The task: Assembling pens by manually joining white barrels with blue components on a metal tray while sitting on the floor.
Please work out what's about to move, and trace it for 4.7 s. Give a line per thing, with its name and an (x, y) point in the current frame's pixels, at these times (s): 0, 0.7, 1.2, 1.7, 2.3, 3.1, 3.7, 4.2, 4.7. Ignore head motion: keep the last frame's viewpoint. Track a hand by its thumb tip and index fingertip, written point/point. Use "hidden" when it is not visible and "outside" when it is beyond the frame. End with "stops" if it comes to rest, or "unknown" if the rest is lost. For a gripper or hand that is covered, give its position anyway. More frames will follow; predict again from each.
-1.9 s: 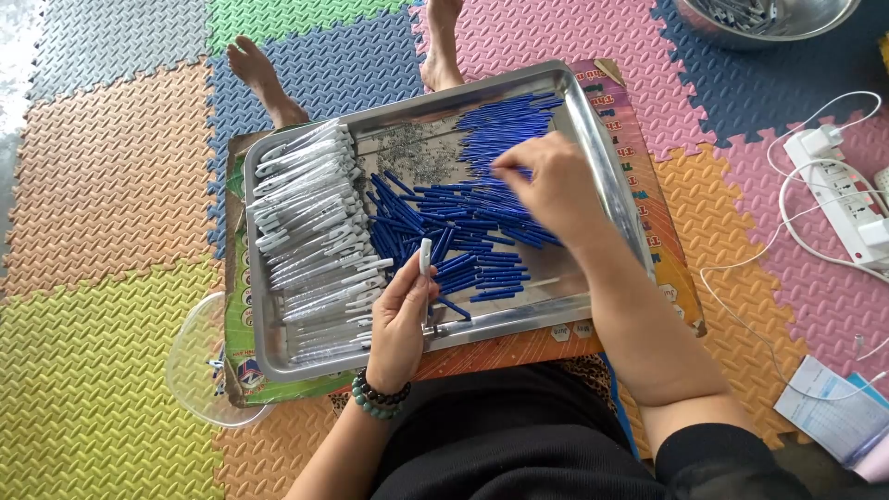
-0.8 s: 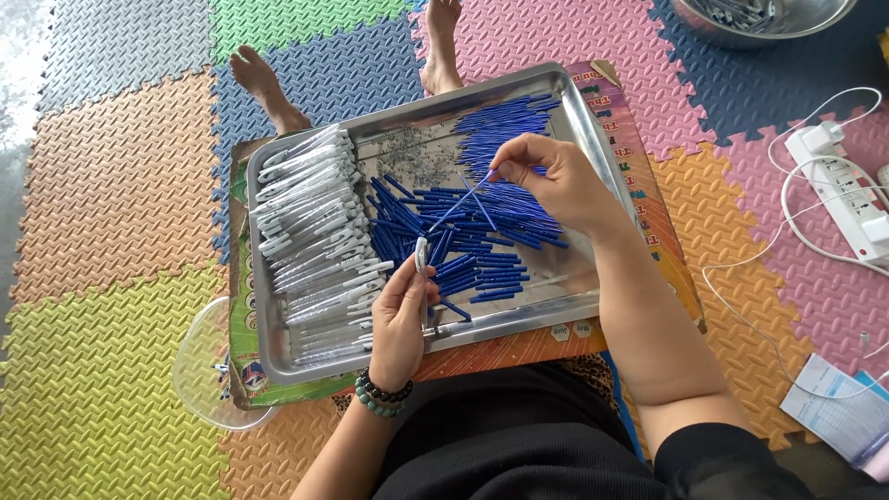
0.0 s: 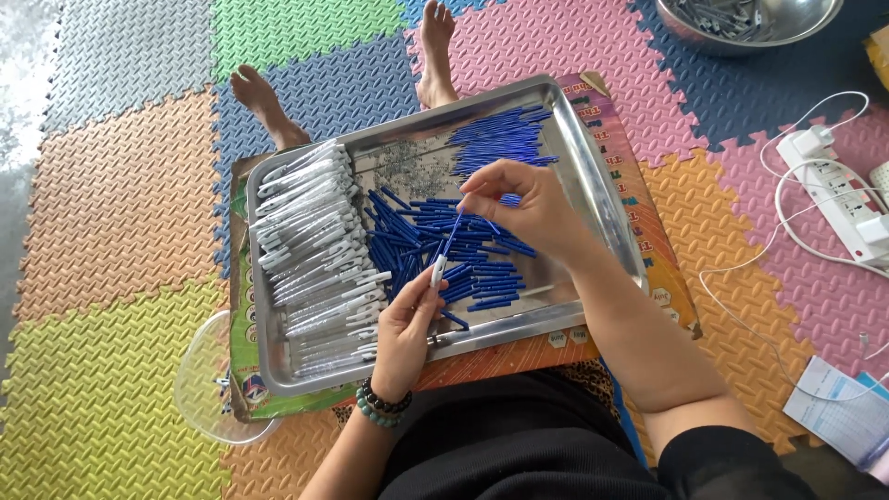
white pen barrel: (435, 283) (425, 286) (426, 283) (433, 285) (436, 285) (431, 283) (432, 285) (431, 282) (179, 317)
left hand: (433, 294)/(436, 265) (423, 292)/(420, 261) (426, 295)/(422, 262) (432, 296)/(431, 262) (435, 297)/(435, 262) (429, 295)/(429, 262) (431, 295)/(430, 263) (429, 295)/(429, 263) (196, 331)/(174, 306)
right hand: (466, 204)/(464, 188) (470, 231)/(474, 227) (458, 238)/(453, 235) (459, 228)/(452, 220) (454, 227)/(447, 219) (441, 245)/(439, 249) (441, 250)/(436, 254) (441, 245)/(432, 245) (463, 177)/(466, 176)

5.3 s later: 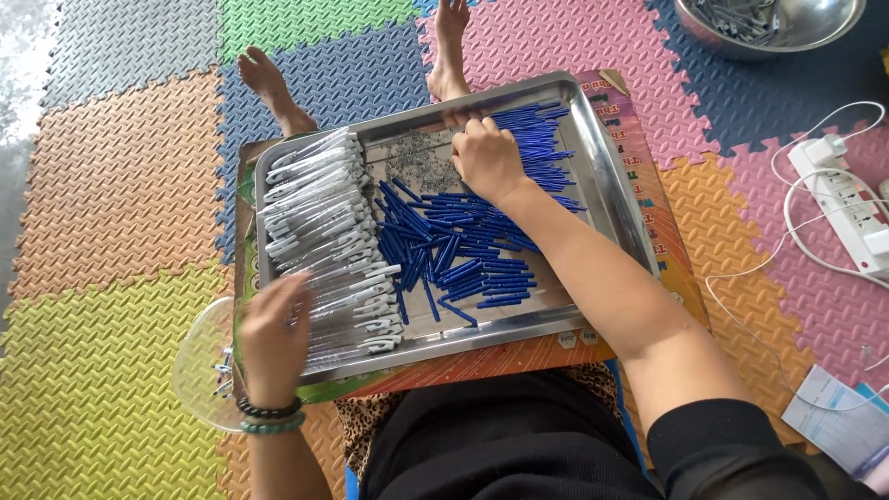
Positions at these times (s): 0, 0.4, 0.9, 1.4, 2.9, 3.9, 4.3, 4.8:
white pen barrel: hidden hidden (404, 268) (443, 275) (440, 275) (427, 270) (449, 273) (433, 271)
left hand: (305, 294)/(307, 276) (356, 301)/(356, 294) (406, 276)/(403, 254) (444, 287)/(438, 253) (437, 285)/(436, 254) (418, 277)/(422, 249) (442, 281)/(451, 254) (427, 279)/(431, 248)
right hand: (454, 157)/(462, 153) (458, 161)/(462, 162) (450, 179)/(445, 178) (461, 201)/(458, 196) (469, 212)/(462, 212) (502, 180)/(495, 187) (493, 178)/(488, 176) (486, 198)/(489, 196)

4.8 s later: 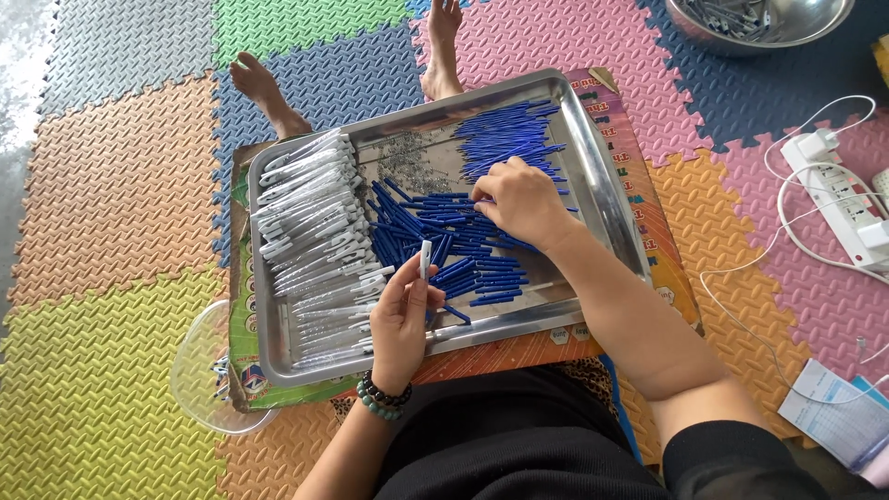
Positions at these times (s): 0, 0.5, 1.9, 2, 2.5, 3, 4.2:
white pen barrel: (424, 275) (424, 274) (431, 272) (429, 272) (416, 276) (160, 347) hidden
short dark blue pen tube: hidden (442, 219) (441, 243) (439, 243) hidden hidden hidden
left hand: (418, 283)/(421, 252) (418, 283)/(421, 254) (419, 286)/(427, 259) (418, 286)/(428, 259) (413, 285)/(416, 257) (166, 347)/(148, 329) (371, 282)/(370, 269)
right hand: (477, 202)/(479, 200) (460, 208)/(454, 209) (448, 238)/(439, 242) (446, 239)/(440, 242) (457, 190)/(450, 184) (469, 212)/(469, 208) (472, 219)/(475, 213)

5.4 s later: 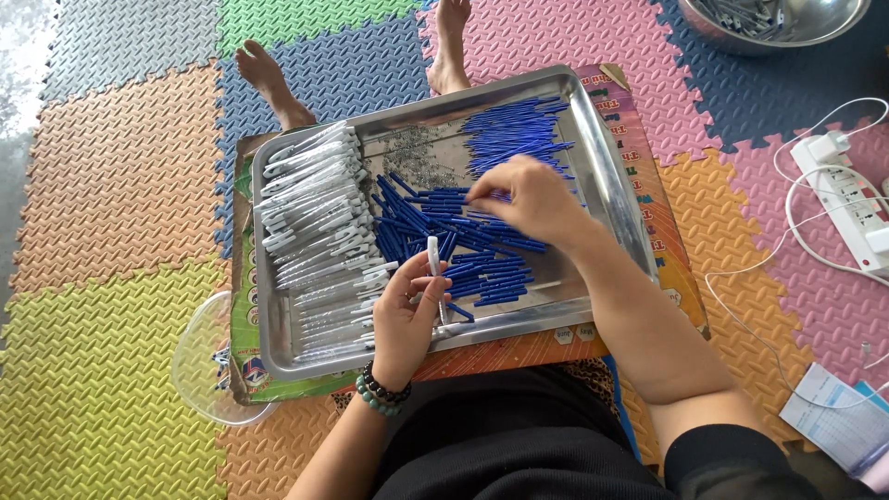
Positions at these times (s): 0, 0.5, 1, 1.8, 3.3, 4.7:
white pen barrel: (436, 276) (441, 252) (431, 236) (446, 251) stops
thin blue ink refill: hidden hidden (487, 217) (473, 183) hidden hidden
left hand: (440, 281)/(431, 250) (443, 255)/(436, 224) (433, 238)/(430, 211) (447, 261)/(449, 230) (444, 269)/(445, 216) (443, 263)/(449, 229)
right hand: (475, 204)/(474, 204) (498, 217)/(502, 211) (500, 215)/(506, 212) (468, 192)/(462, 185) (467, 209)/(461, 212) (467, 196)/(468, 192)

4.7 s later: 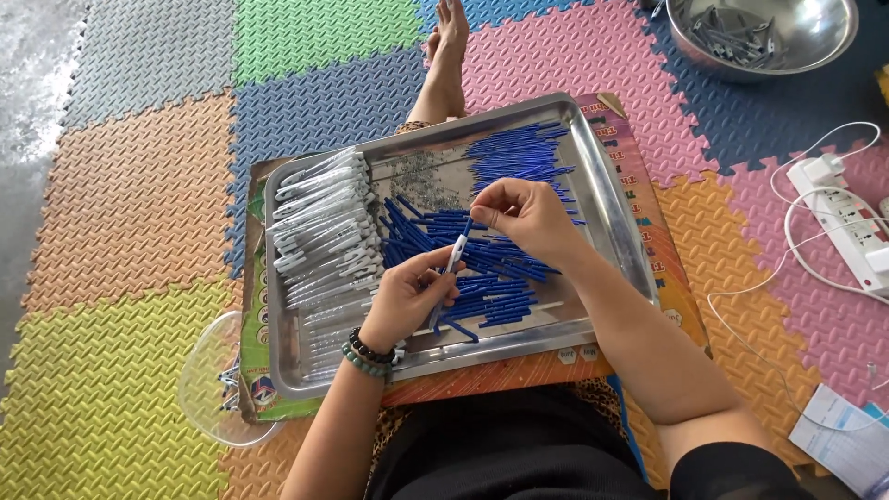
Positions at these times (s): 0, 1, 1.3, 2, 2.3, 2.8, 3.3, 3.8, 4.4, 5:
white pen barrel: (450, 271) (451, 274) (390, 265) hidden hidden hidden hidden hidden hidden hidden
white pen barrel: hidden hidden hidden hidden hidden hidden (379, 270) (416, 250) (419, 232) (418, 235)
left hand: (449, 279)/(455, 246) (449, 279)/(457, 248) (385, 270)/(382, 228) (201, 364)/(174, 355) (310, 312)/(309, 298) (355, 321)/(359, 306) (383, 273)/(383, 253) (420, 251)/(415, 234) (420, 230)/(411, 214) (421, 232)/(412, 214)
right hand: (473, 214)/(474, 210) (468, 230)/(464, 232) (478, 206)/(474, 203) (440, 204)/(433, 205) (445, 197)/(428, 194) (438, 191)/(439, 189) (442, 183)/(445, 174) (451, 179)/(451, 175) (434, 210)/(433, 202) (443, 220)/(438, 215)

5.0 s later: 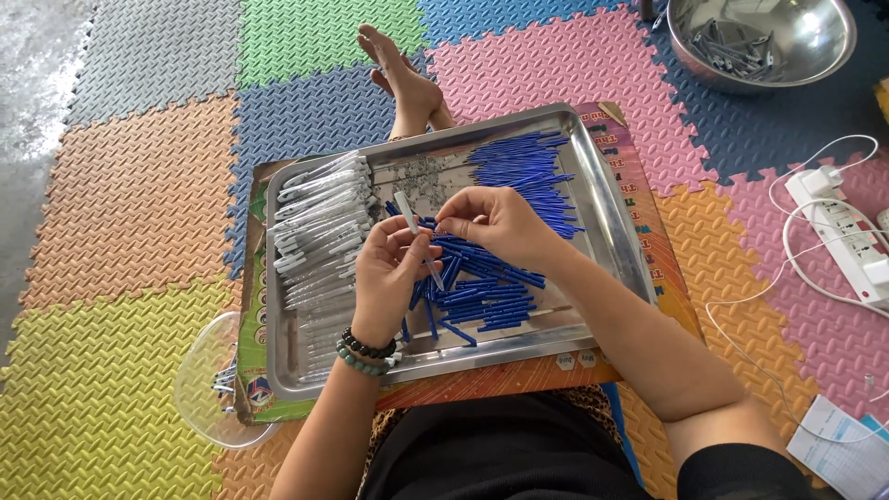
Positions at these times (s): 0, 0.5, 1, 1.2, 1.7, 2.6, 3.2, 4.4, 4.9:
white pen barrel: (418, 239) (417, 238) (424, 250) (417, 250) (449, 276) (433, 295) (440, 297) stops
thin blue ink refill: hidden hidden hidden hidden hidden (530, 248) (528, 233) (463, 259) hidden
left hand: (422, 236)/(413, 218) (421, 239)/(411, 218) (427, 250)/(417, 232) (413, 246)/(410, 233) (449, 283)/(452, 257) (440, 312)/(434, 277) (442, 316)/(439, 284) stops
right hand: (444, 225)/(440, 219) (442, 238)/(445, 243) (451, 213)/(451, 208) (447, 254)/(438, 231) (456, 221)/(458, 212) (555, 253)/(561, 247) (553, 229)/(551, 228) (483, 237)/(465, 233) (512, 242)/(514, 242)

